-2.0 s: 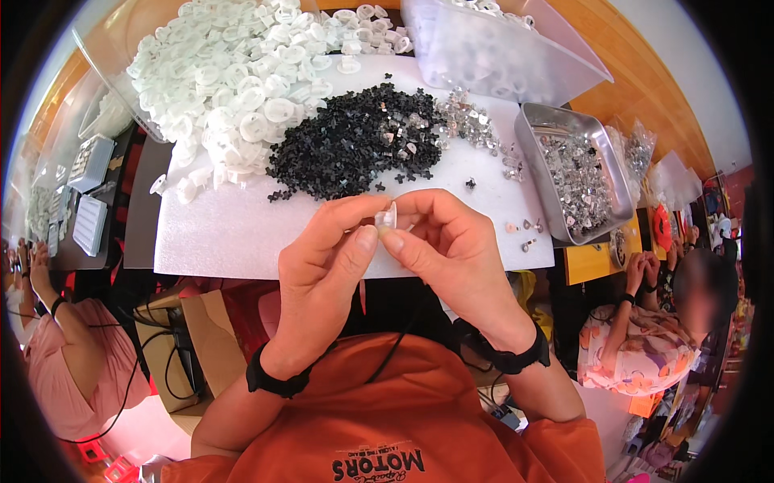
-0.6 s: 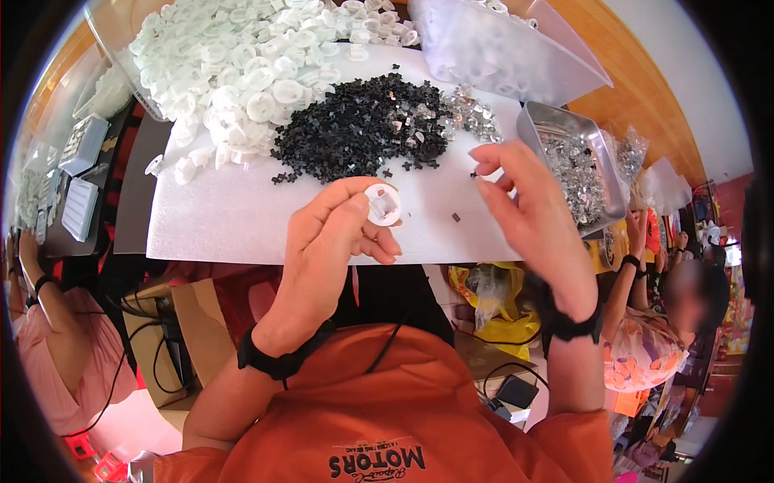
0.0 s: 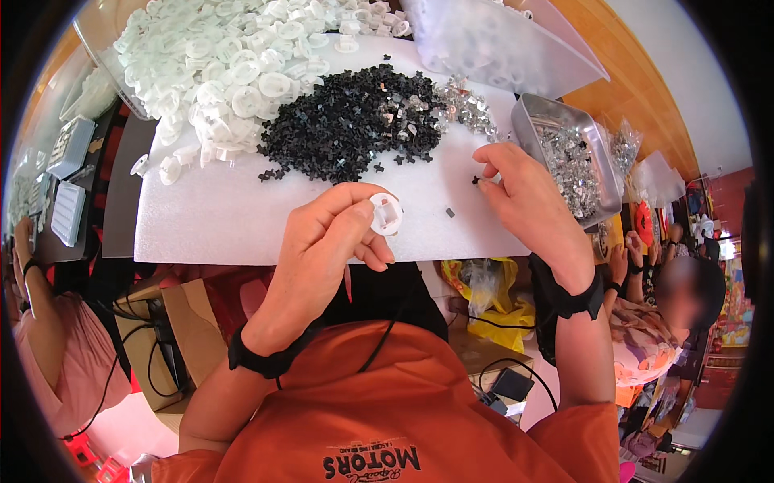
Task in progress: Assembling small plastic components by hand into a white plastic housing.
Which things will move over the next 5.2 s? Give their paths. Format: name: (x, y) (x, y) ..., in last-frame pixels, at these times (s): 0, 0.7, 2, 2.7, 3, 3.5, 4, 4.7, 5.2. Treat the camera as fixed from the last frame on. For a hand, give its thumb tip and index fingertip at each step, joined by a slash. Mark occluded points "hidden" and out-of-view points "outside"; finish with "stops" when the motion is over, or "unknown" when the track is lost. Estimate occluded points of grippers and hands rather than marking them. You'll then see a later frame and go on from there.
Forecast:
small silver metal clip: hidden hidden (466, 185) (464, 187) (452, 195) (388, 233) (386, 229) (385, 223) hidden
right hand: (494, 181)/(490, 169) (496, 110)/(479, 87) (503, 167)/(494, 159) (482, 189)/(484, 189) (475, 197)/(474, 194) (414, 228)/(405, 223) (419, 237)/(403, 229) (418, 232)/(403, 217) (392, 225)/(392, 225)

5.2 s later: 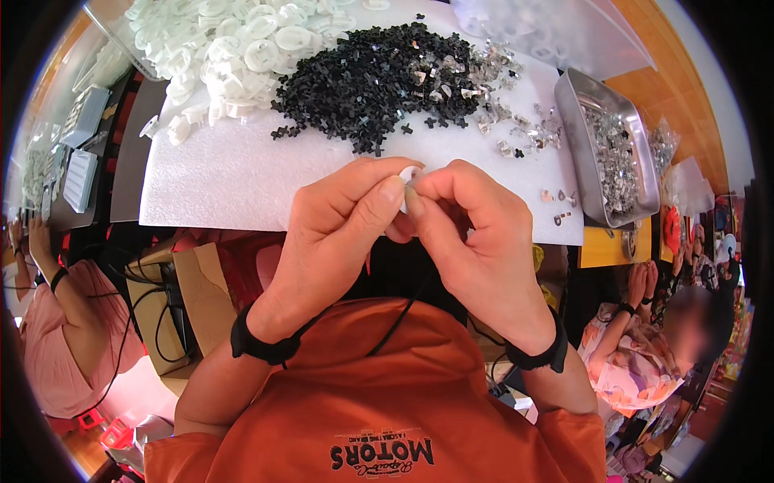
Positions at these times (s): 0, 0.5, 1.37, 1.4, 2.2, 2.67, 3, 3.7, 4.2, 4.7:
white round plastic housing: (408, 185) (408, 181) (412, 170) (411, 170) (400, 190) (400, 187) (396, 185) (387, 185) (382, 179) (385, 185)
small silver metal clip: hidden hidden hidden hidden (401, 190) (401, 188) (399, 186) (391, 184) (386, 179) (390, 186)
small black plastic cross piece: (406, 129) (406, 129) (406, 129) (406, 129) (406, 129) (400, 139) (395, 146) (383, 164) hidden hidden
left hand: (397, 184)/(420, 175) (396, 187)/(418, 167) (400, 181)/(419, 165) (400, 180)/(419, 164) (374, 167)/(409, 167) (373, 167)/(408, 167) (368, 163)/(404, 163) (354, 130)/(393, 178) (360, 114)/(383, 190) (361, 119)/(390, 188)
right hand: (420, 197)/(420, 197) (420, 199)/(421, 201) (411, 197)/(413, 199) (411, 197)/(413, 199) (474, 118)/(471, 117) (422, 127)/(438, 126) (420, 137)/(431, 131) (400, 166)/(400, 166) (409, 170)/(410, 164) (392, 166)/(400, 154)

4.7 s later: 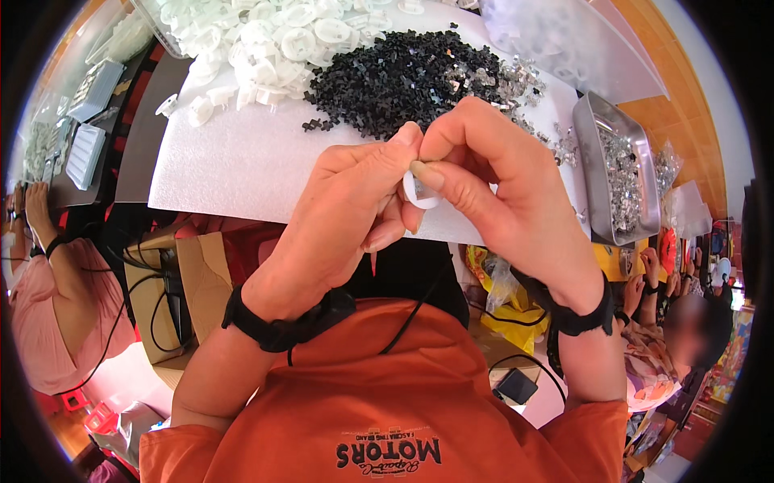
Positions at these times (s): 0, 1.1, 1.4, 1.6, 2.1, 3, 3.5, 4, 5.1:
white round plastic housing: (421, 188) (428, 193) (429, 193) (430, 194) (432, 196) (434, 167) (426, 160) (430, 165) (428, 181)
small silver metal clip: (422, 190) (429, 198) (429, 199) (431, 200) (432, 202) hidden hidden hidden hidden
left hand: (404, 121)/(423, 192) (413, 191)/(443, 177) (416, 192)/(445, 182) (418, 193)/(447, 183) (417, 196)/(447, 181) (423, 178)/(443, 150) (421, 177)/(433, 149) (421, 183)/(433, 151) (423, 185)/(441, 166)
right hand: (430, 171)/(440, 159) (440, 187)/(451, 205) (441, 190)/(452, 207) (445, 187)/(458, 209) (448, 191)/(460, 210) (447, 186)/(448, 179) (441, 173)/(443, 173) (443, 179)/(446, 178) (445, 195)/(455, 186)

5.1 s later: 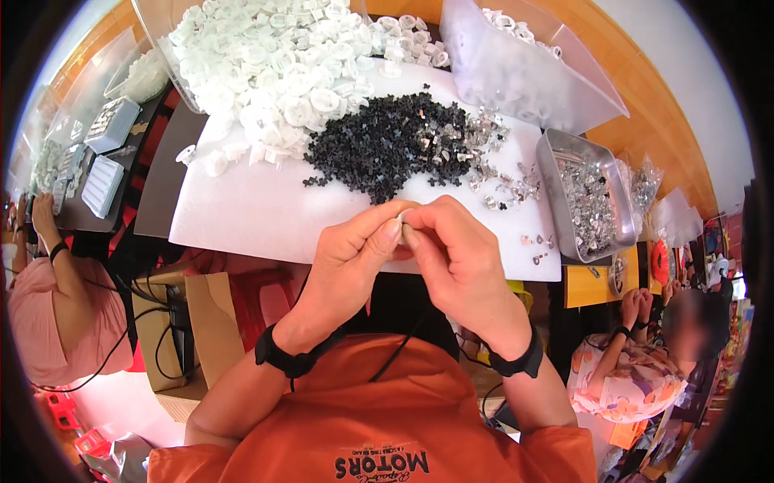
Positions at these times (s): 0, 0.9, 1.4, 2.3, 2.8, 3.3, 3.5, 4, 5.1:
white round plastic housing: hidden hidden hidden (376, 116) (412, 216) (411, 223) (417, 215) stops
left hand: (397, 226)/(414, 210) (408, 230)/(418, 210) (411, 230)/(424, 221) (385, 209)/(419, 214) (384, 205)/(410, 205) (393, 230)/(409, 195) (400, 225)/(420, 195) (409, 221)/(428, 208) (403, 223)/(424, 206)
right hand: (416, 233)/(422, 224) (563, 74)/(555, 81) (426, 106)/(422, 89) (388, 134)/(385, 105) (432, 233)/(408, 190) (437, 253)/(417, 200) (507, 218)/(505, 190) (525, 214)/(514, 201) (506, 215)/(510, 215)

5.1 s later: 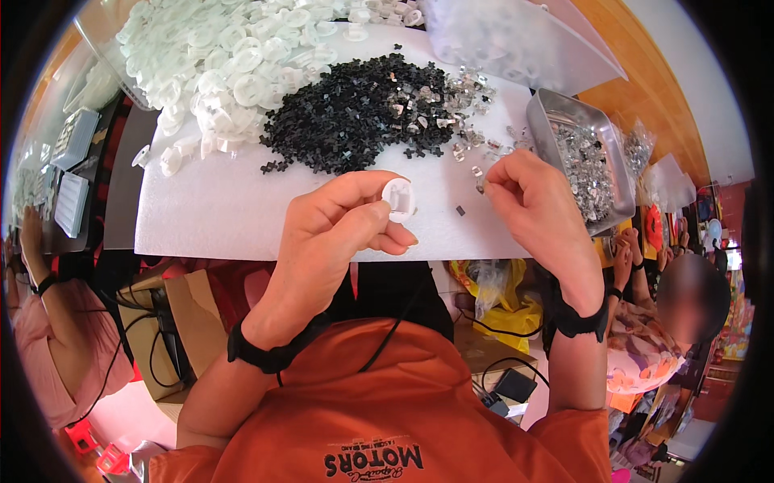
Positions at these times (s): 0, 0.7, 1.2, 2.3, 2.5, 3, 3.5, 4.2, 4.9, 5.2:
small silver metal clip: (481, 187) (397, 206) (406, 201) (393, 195) (392, 193) hidden hidden (396, 201) stops
right hand: (497, 187)/(501, 187) (417, 205)/(418, 204) (423, 202)/(425, 201) (419, 212)/(411, 201) (410, 206)/(407, 203) (410, 201)/(408, 203) (409, 209)/(404, 206) (411, 208)/(410, 213) (520, 182)/(513, 176) (509, 178)/(508, 170)

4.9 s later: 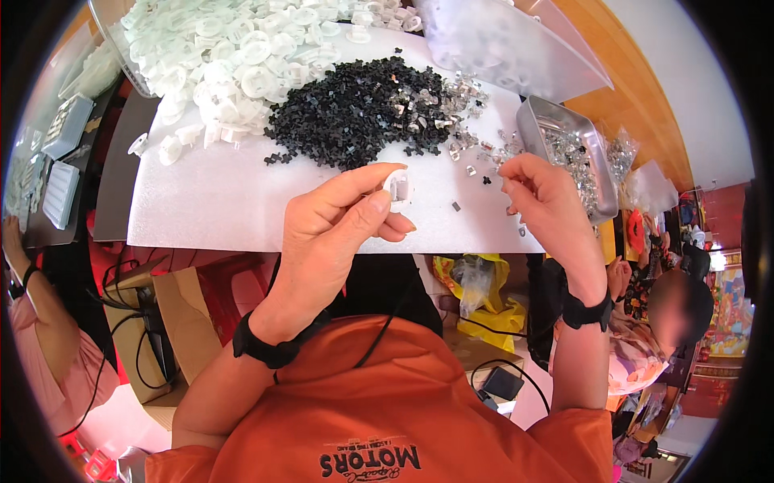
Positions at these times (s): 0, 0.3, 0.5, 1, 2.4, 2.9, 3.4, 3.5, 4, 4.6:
white round plastic housing: (397, 190) (398, 193) (398, 192) (392, 191) (384, 198) (393, 208) (401, 213) stops
small silver metal clip: (398, 191) (399, 194) (399, 194) (392, 192) hidden (393, 212) (400, 217) stops
small black plastic cross piece: (486, 180) (485, 180) hidden hidden hidden (390, 195) (402, 204) stops
left hand: (380, 195)/(400, 172) (381, 197)/(401, 175) (379, 197)/(400, 174) (372, 186)/(398, 173) (357, 170)/(392, 203) (370, 179)/(394, 218) (386, 206)/(406, 199) stops
right hand: (510, 182)/(504, 176) (500, 179)/(499, 172) (494, 176)/(499, 174) (490, 184)/(495, 183) (404, 184)/(407, 187) (399, 193)/(406, 190) (414, 208)/(422, 219) stops

